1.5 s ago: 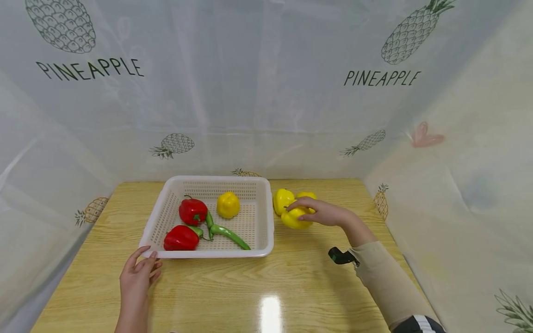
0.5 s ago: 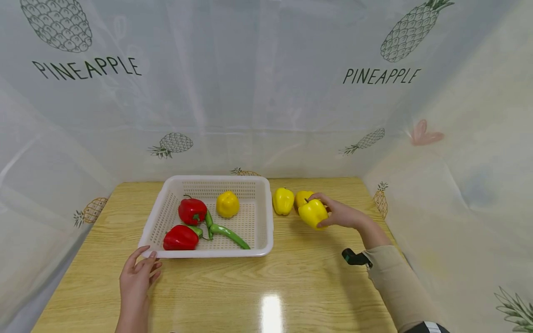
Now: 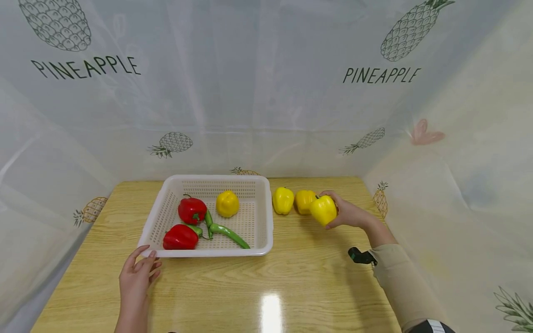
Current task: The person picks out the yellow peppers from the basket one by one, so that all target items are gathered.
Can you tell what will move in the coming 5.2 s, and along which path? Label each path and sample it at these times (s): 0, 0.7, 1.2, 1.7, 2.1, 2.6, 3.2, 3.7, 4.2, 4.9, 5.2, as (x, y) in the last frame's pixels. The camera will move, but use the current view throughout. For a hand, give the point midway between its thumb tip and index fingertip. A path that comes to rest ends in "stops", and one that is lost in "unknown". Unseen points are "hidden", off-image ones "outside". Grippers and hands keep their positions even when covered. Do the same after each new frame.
yellow bell pepper: (323, 210) (331, 204) stops
right hand: (325, 213) (334, 206) (334, 200) (334, 201) (334, 201) (333, 201) (333, 202) (333, 202) (334, 202) (333, 195) (329, 194)

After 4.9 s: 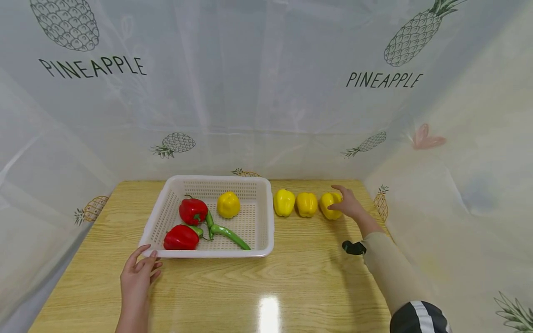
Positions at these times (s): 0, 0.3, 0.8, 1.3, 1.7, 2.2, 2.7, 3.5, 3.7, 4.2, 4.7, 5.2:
right hand: (334, 197) (331, 197) (312, 196) (291, 202) (275, 207) (259, 210) (248, 209) (235, 208) (233, 207) (232, 203) (231, 202) (227, 202)

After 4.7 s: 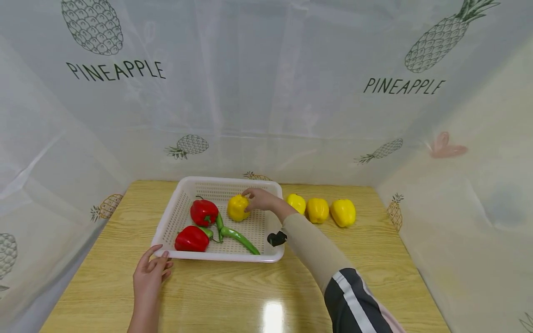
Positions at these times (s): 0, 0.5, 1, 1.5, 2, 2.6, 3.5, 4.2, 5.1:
yellow bell pepper: (238, 208) (238, 208) (238, 207) (238, 207) (239, 208) (241, 212) (243, 221) (250, 230) (258, 234)
right hand: (242, 204) (238, 204) (235, 206) (235, 206) (236, 208) (238, 212) (241, 222) (247, 232) (258, 236)

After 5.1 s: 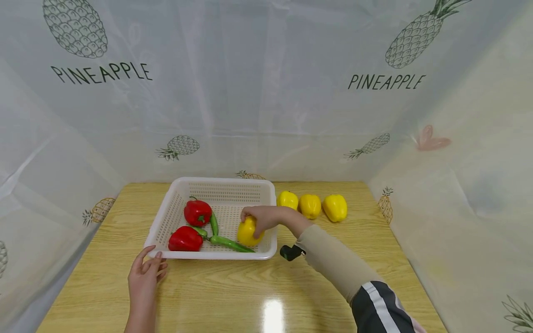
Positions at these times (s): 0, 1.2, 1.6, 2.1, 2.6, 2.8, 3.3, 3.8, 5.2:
yellow bell pepper: (250, 231) (279, 221) (291, 225) (307, 229) (319, 241) (324, 244) (333, 244) (344, 241) (359, 229)
right hand: (250, 234) (284, 224) (297, 227) (313, 231) (323, 242) (328, 245) (337, 243) (349, 243) (364, 230)

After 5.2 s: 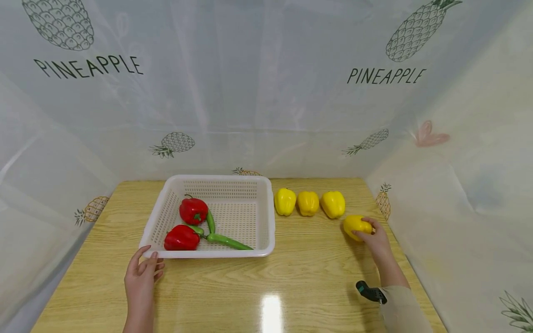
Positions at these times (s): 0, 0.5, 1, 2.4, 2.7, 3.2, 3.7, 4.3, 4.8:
yellow bell pepper: (357, 227) (358, 224) (358, 223) (357, 210) stops
right hand: (362, 227) (365, 222) (364, 221) (362, 210) (362, 208) (362, 207) (361, 206) (366, 202) (367, 197)

